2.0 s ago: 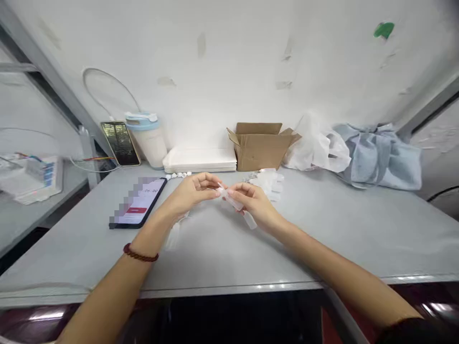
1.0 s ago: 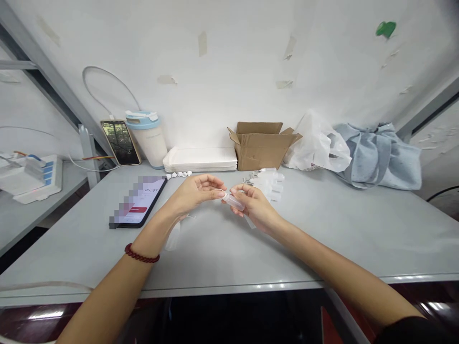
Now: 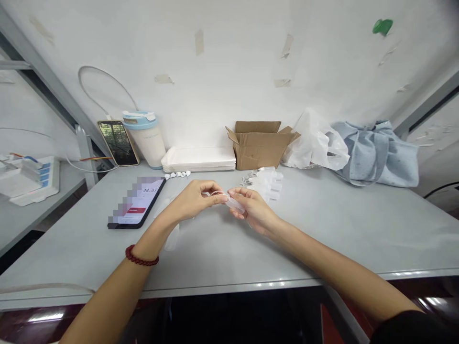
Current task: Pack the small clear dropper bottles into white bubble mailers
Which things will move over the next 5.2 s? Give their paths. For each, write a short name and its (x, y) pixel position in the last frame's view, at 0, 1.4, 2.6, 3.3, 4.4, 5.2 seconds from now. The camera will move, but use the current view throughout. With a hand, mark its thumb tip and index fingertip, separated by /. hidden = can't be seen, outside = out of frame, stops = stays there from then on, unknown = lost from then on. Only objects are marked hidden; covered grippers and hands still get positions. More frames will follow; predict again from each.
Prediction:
small clear dropper bottle: (235, 204) (233, 193) (235, 194) (235, 192) (244, 182) (279, 167)
white dropper cap: (226, 198) (222, 187) (224, 190) (227, 190) (231, 178) (272, 166)
left hand: (229, 197)/(226, 201) (222, 184)/(217, 198) (224, 188)/(220, 203) (224, 189)/(222, 199) (211, 177)/(211, 184) (182, 179)/(190, 176)
right hand: (228, 192)/(230, 196) (229, 190)/(227, 193) (231, 191)/(227, 192) (231, 188)/(231, 195) (244, 171)/(252, 190) (273, 161)/(269, 165)

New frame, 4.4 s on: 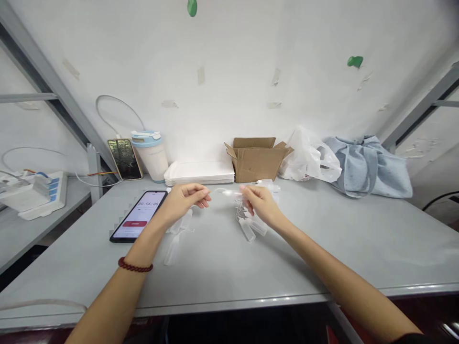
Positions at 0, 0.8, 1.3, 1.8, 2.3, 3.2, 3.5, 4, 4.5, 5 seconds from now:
small clear dropper bottle: (242, 195) (276, 180) stops
small clear dropper bottle: (186, 222) (186, 222) (186, 222) (185, 221) (208, 209) (218, 205) stops
white dropper cap: (229, 192) (268, 179) (263, 181) (263, 181) (263, 181) hidden hidden hidden hidden hidden
white dropper cap: hidden (189, 186) (188, 187) (192, 189) (195, 190) (215, 193) stops
left hand: (211, 191)/(211, 197) (183, 192)/(191, 189) (181, 191)/(190, 189) (185, 196)/(188, 197) (198, 188)/(197, 190) (216, 192)/(214, 190) (215, 193)/(214, 187) (215, 193)/(214, 192) (215, 193)/(218, 188) (215, 194)/(218, 189)
right hand: (241, 185)/(249, 203) (269, 174)/(266, 178) (228, 214)/(224, 212) (188, 225)/(183, 221) (207, 212)/(204, 210) (220, 208)/(218, 210) (218, 209)/(222, 209) (220, 205)/(225, 206) (220, 205)/(222, 206) (220, 204)/(218, 216)

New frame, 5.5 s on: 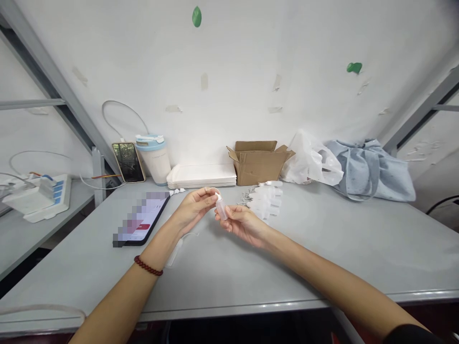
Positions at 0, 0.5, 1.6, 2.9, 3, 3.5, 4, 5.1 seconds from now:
small clear dropper bottle: (222, 209) (222, 209) (223, 207) (235, 202) (236, 202) (234, 200) (234, 206) (241, 197)
white dropper cap: (218, 196) (217, 197) (217, 197) (223, 200) (225, 200) (224, 197) (225, 204) hidden
left hand: (218, 197)/(219, 196) (220, 197)/(221, 201) (218, 197)/(221, 199) (220, 200)/(220, 204) (221, 200)/(220, 203) (222, 199)/(222, 205) (224, 205)/(221, 214) (194, 200)/(201, 196)
right hand: (223, 207)/(221, 216) (223, 206)/(220, 216) (222, 211)/(219, 212) (230, 200)/(228, 204) (230, 199)/(234, 208) (231, 196)/(235, 208) (228, 199)/(241, 210) (240, 198)/(240, 196)

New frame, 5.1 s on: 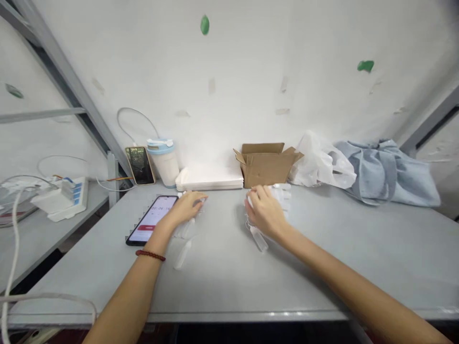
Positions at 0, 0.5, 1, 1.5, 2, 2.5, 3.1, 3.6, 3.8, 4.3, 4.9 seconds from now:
small clear dropper bottle: (182, 256) (182, 256) (182, 256) (185, 257) (245, 212) (252, 211) (250, 213) (249, 218) stops
white dropper cap: hidden (199, 193) (198, 190) (198, 190) (224, 204) (243, 209) (237, 207) (241, 214) (240, 214) stops
left hand: (202, 203)/(209, 198) (202, 196)/(201, 198) (201, 189)/(198, 192) (201, 189)/(198, 192) (227, 201)/(224, 206) (247, 214)/(251, 208) (240, 211)/(241, 209) (243, 215)/(239, 223) (243, 214)/(236, 224) (242, 220)/(240, 221) (241, 211)/(229, 228)
right hand: (248, 201)/(248, 199) (174, 269)/(193, 249) (164, 286)/(198, 257) (178, 277)/(192, 254) (248, 220)/(238, 205) (252, 218)/(244, 204) (254, 219)/(242, 210) (251, 221)/(241, 213) (251, 223)/(238, 215) (252, 229)/(238, 214) (244, 226)/(239, 213)

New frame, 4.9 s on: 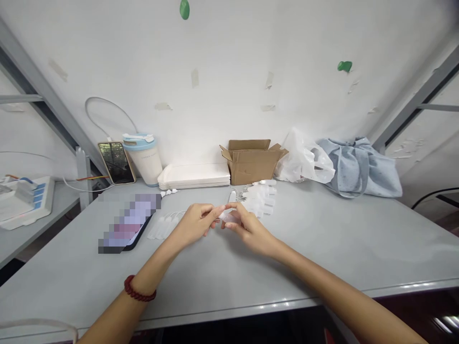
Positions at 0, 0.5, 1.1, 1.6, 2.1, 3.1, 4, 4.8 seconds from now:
small clear dropper bottle: (229, 217) (230, 219) (232, 225) (233, 216) (236, 216) (236, 216) (255, 195) (250, 196)
white dropper cap: (222, 214) (222, 215) (223, 217) (223, 212) (229, 215) (228, 214) (245, 189) hidden
left hand: (225, 208)/(212, 226) (225, 213)/(226, 220) (225, 213)/(223, 227) (221, 208)/(219, 222) (227, 213)/(225, 224) (228, 211)/(226, 231) (207, 204)/(208, 197) (173, 194)/(179, 190)
right hand: (228, 224)/(223, 211) (227, 220)/(225, 212) (228, 217)/(226, 214) (228, 214)/(230, 211) (234, 210)/(232, 218) (237, 212)/(234, 217) (251, 194)/(253, 194) (250, 198)/(239, 194)

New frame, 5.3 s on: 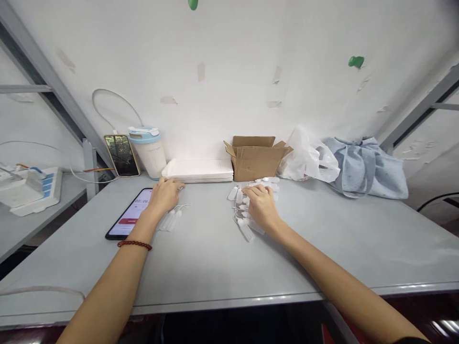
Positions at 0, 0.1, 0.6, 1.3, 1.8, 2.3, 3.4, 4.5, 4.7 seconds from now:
small clear dropper bottle: (174, 221) (174, 221) (174, 221) (175, 223) (189, 215) (220, 203) (222, 208) stops
white dropper cap: hidden hidden (185, 182) (184, 181) (182, 181) (212, 189) (218, 197) stops
left hand: (176, 191)/(185, 186) (175, 193)/(185, 188) (186, 183)/(186, 184) (186, 179)/(186, 178) (184, 180)/(183, 179) (216, 189)/(212, 189) (219, 196)/(216, 187) (218, 200)/(218, 192) (217, 195)/(219, 195)
right hand: (255, 199)/(241, 193) (255, 199)/(241, 194) (249, 201)/(239, 201) (159, 237)/(179, 214) (181, 226)/(189, 212) (219, 211)/(215, 198) (219, 204)/(218, 211) (219, 206)/(221, 195) (219, 208)/(218, 195)

